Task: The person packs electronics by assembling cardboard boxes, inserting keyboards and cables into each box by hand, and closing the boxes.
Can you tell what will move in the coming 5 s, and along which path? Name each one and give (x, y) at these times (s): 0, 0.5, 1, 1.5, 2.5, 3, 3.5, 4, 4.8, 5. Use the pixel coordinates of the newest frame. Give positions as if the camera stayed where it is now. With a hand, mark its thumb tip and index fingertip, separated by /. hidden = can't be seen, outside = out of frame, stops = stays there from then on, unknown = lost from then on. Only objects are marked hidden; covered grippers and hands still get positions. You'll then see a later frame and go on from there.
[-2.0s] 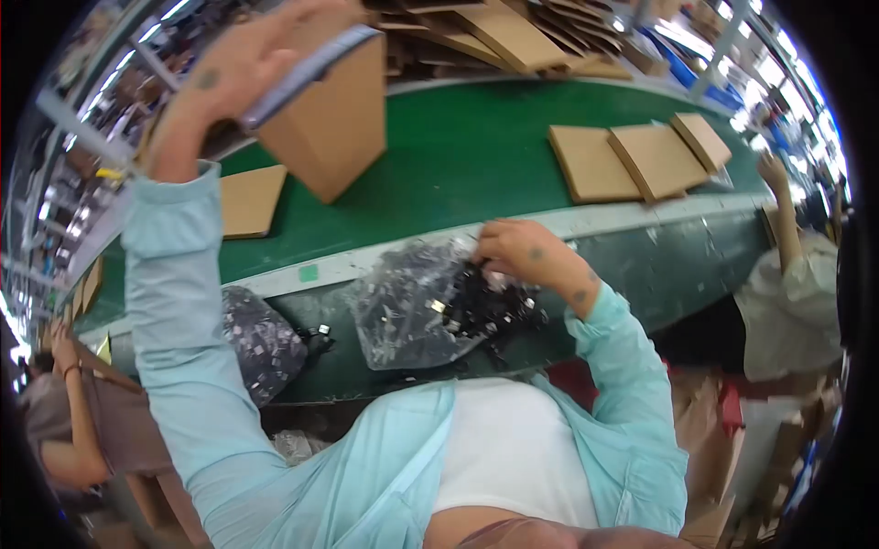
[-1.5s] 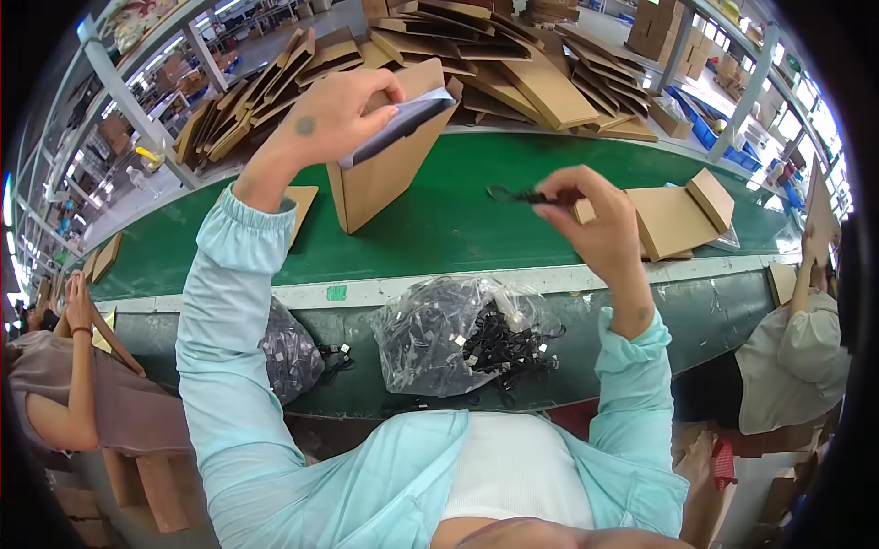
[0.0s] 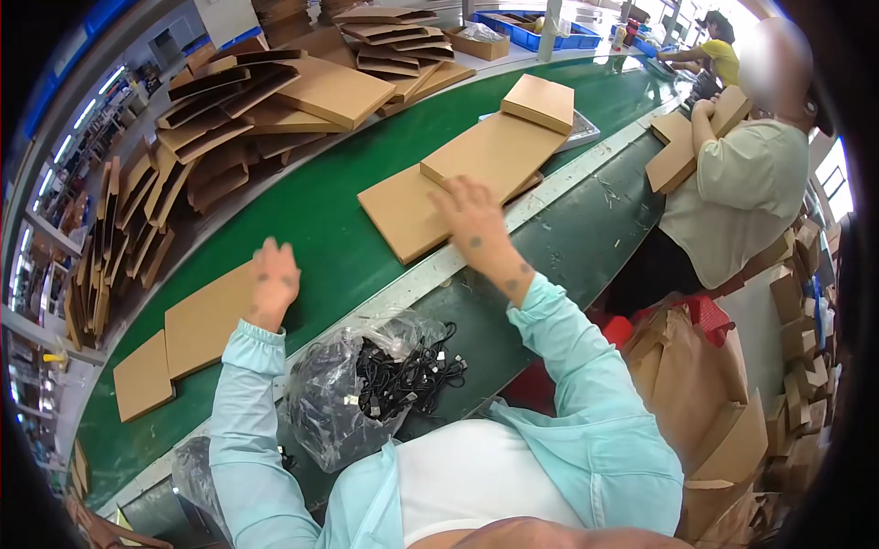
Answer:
brown cardboard box: (405, 213) (412, 210) (415, 235) (407, 244) (106, 205) hidden hidden hidden hidden hidden
brown cardboard box: (494, 155) (484, 150) (421, 204) (405, 207) (105, 155) (118, 193) hidden hidden hidden hidden
brown cardboard box: (538, 103) (538, 103) (538, 103) (538, 103) (538, 103) (538, 103) (538, 103) (438, 119) (267, 261) (148, 443)
left hand: (290, 274)/(283, 253) (378, 252)/(410, 228) (357, 227)/(333, 218) (329, 228)/(313, 218) (310, 248)/(314, 244) (294, 256)/(300, 252) (295, 267)/(290, 260) (278, 268)/(283, 265) (102, 196)/(151, 170) (99, 252)/(116, 239)
right hand: (453, 226)/(436, 191) (477, 206)/(475, 177) (454, 194)/(463, 167) (498, 178)/(505, 196) (157, 141)/(163, 142) (140, 193)/(145, 205) (136, 210)/(134, 216) (434, 156)/(441, 103) (465, 271)/(455, 261) (423, 283)/(400, 278)

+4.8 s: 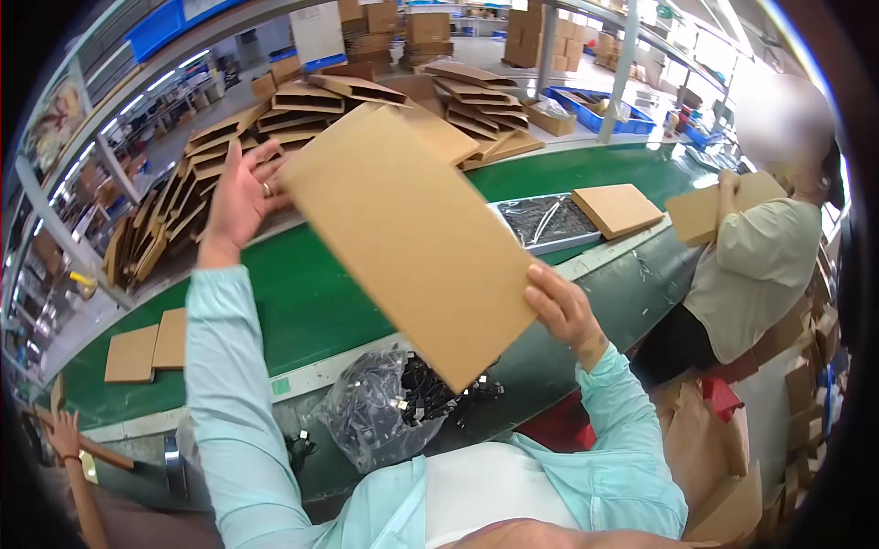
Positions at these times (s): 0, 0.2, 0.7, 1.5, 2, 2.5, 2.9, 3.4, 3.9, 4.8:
brown cardboard box: (405, 240) (340, 267) (321, 263) (327, 289) (330, 296) (371, 265) (300, 230) (357, 233) (398, 253) (399, 260)
black keyboard in plastic tray: (544, 222) (544, 222) (527, 226) (491, 239) (482, 245) (413, 231) (389, 205) (352, 165) (380, 204) (355, 225)
coiled black cable: hidden hidden hidden hidden hidden hidden (485, 361) (506, 335) (488, 215) hidden
left hand: (237, 143)/(284, 144) (210, 190)/(226, 189) (335, 237)/(319, 240) (424, 260)/(426, 269) (431, 256)/(433, 265) (394, 213)/(398, 215) (225, 175)/(235, 165) (323, 183)/(303, 143) (357, 193)/(355, 167) (364, 199)/(364, 172)
right hand: (528, 300)/(527, 285) (498, 299)/(488, 286) (497, 260)/(485, 249) (459, 296)/(444, 281) (525, 228)/(533, 219) (434, 249)/(414, 243) (499, 362)/(487, 352) (506, 363)/(505, 353) (517, 224)/(516, 211) (423, 237)/(406, 225)

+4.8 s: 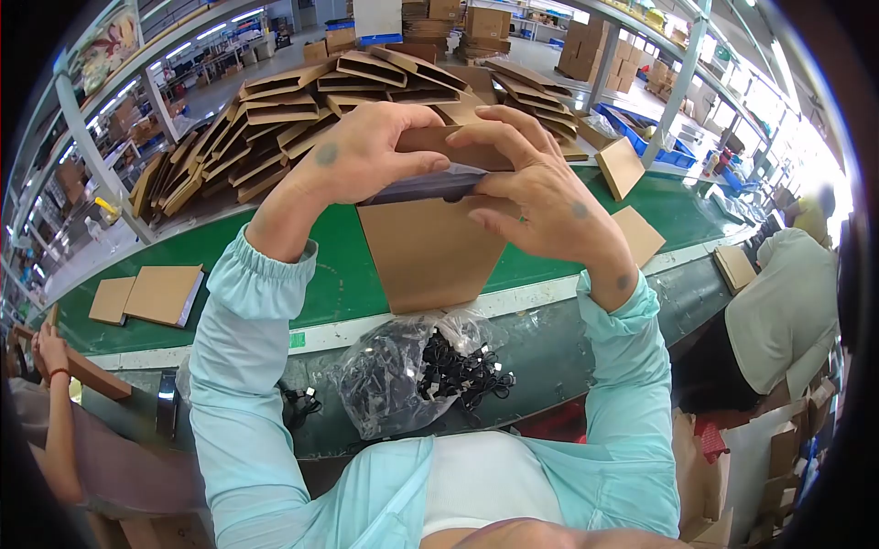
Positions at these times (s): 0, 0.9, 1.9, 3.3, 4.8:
brown cardboard box: (433, 240) (439, 227) (450, 228) (447, 228) (450, 248)
black keyboard in plastic tray: (426, 185) (439, 179) (460, 180) (452, 184) hidden
left hand: (437, 164)/(439, 140) (370, 123)/(354, 102) (416, 178)/(405, 174) (373, 173)/(377, 184) (403, 184)/(411, 166)
right hand: (488, 210)/(475, 195) (533, 166)/(488, 160) (511, 186)/(517, 182) (527, 189)/(529, 188) (501, 191)/(490, 173)

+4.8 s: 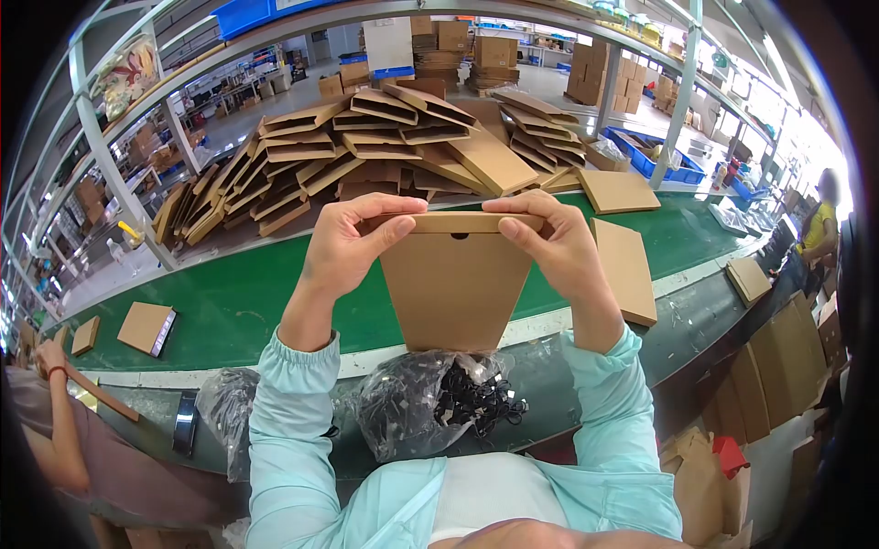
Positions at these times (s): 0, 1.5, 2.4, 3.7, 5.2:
brown cardboard box: (457, 281) (458, 257) (281, 303) stops
brown cardboard box: (625, 270) (625, 270) (617, 262) (342, 97) hidden
left hand: (411, 224)/(419, 206) (343, 231)/(322, 203) (436, 325)/(439, 324) (299, 121)/(308, 117) (459, 351)/(463, 341)
right hand: (501, 227)/(492, 210) (506, 218)/(508, 185) (603, 317)/(625, 290) (556, 363)/(562, 334) (556, 365)/(561, 352)

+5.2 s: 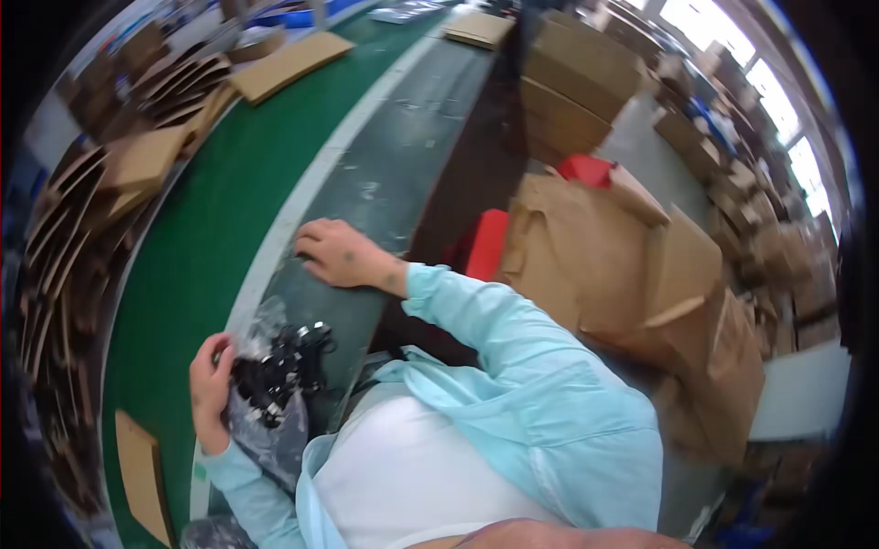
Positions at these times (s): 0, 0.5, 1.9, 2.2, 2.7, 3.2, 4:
left hand: (231, 349)/(227, 336) (225, 348)/(227, 337) (455, 539)/(465, 540) (452, 531)/(460, 532) (445, 531)/(452, 531) (412, 547)/(417, 548) (414, 539)/(417, 537)

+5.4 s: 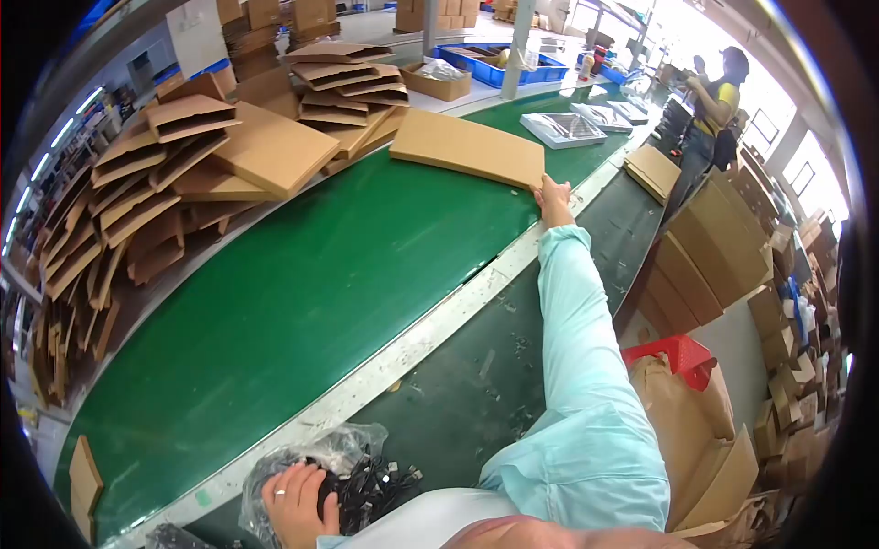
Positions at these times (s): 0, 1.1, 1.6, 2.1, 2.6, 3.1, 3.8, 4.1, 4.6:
brown cardboard box: (467, 148) (301, 331) (264, 337) (262, 342) (263, 343) (261, 347) stops
left hand: (337, 497)/(323, 476) outside unknown
right hand: (540, 171)/(552, 179) (414, 257)/(415, 257) (388, 289)/(383, 272) (382, 290)/(379, 277) (384, 287)/(380, 278) (382, 289)/(376, 284) stops

